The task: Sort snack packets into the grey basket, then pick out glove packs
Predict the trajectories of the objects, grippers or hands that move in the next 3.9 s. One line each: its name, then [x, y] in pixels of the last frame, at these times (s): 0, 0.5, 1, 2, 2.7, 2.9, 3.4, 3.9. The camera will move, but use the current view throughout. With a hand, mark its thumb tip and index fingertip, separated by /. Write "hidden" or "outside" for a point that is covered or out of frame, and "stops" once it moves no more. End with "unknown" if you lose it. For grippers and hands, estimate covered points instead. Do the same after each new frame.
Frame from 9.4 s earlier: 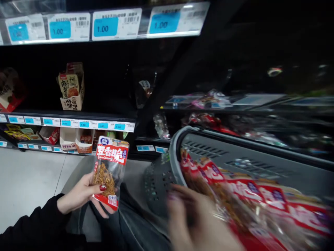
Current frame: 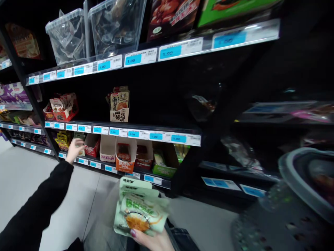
stack of light green snack packets: [140, 209] [144, 207] [147, 205] [177, 213] [214, 225] [223, 231] [207, 226] [218, 236]
left hand: [88, 147]/[87, 142] [77, 142]/[77, 140] [80, 141]/[79, 139] [153, 184]/[156, 186] [191, 190]/[199, 197] [202, 208]/[209, 211] [199, 214]/[196, 207] unknown

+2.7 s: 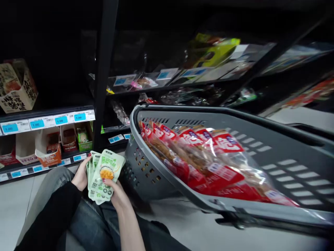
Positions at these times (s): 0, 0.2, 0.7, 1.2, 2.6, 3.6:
stack of light green snack packets: [104, 176] [107, 177] [101, 179] [102, 186] [97, 180] [96, 179]
light green snack packet: hidden hidden hidden hidden [119, 179] [147, 217]
left hand: [92, 158]/[98, 159] [97, 168]/[103, 166] [95, 175]/[96, 168] unknown

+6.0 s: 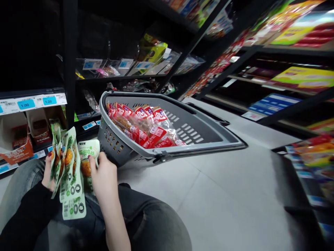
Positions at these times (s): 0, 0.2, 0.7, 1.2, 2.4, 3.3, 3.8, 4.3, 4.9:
light green snack packet: hidden hidden [76, 156] [93, 148] [95, 159] [135, 164] [111, 161] [92, 158] [85, 158]
right hand: [93, 156]/[93, 163] [89, 155]/[89, 163] [78, 158]/[84, 158] [97, 152]/[97, 152] [105, 157]/[104, 161] [113, 159]/[112, 167] unknown

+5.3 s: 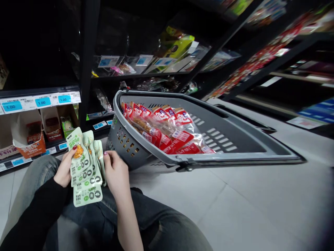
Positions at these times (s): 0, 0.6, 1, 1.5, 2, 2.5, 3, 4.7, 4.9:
stack of light green snack packets: [85, 167] [89, 181] [81, 166] [78, 165] [82, 164] [82, 166] [82, 166] [84, 161] [85, 162]
light green snack packet: hidden [97, 146] [109, 154] [105, 159] [151, 165] [138, 161] [138, 162] hidden hidden
left hand: [78, 148]/[82, 147] [84, 150]/[88, 152] [79, 150]/[79, 145] [79, 151]/[79, 145] [78, 151]/[78, 145] [78, 150]/[79, 145] [78, 151]/[78, 145] [80, 151]/[78, 143] [84, 153]/[79, 143]
right hand: [105, 153]/[102, 156] [105, 149]/[103, 156] [120, 157]/[118, 163] [116, 161]/[118, 166] [135, 163]/[132, 172] [129, 161]/[126, 166] [127, 162]/[122, 167] [84, 162]/[86, 150] unknown

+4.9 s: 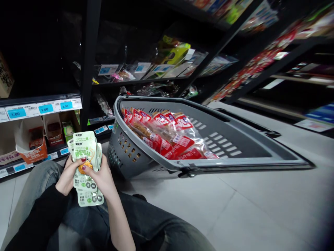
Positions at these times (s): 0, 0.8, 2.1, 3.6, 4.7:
stack of light green snack packets: [87, 168] [84, 167] [81, 165] [82, 174] [92, 176]
light green snack packet: hidden [93, 166] [144, 184] [114, 166] hidden
left hand: [86, 158]/[81, 148] [83, 158]/[82, 149] [81, 156]/[79, 147] [81, 166]/[89, 158] [89, 167]/[88, 156]

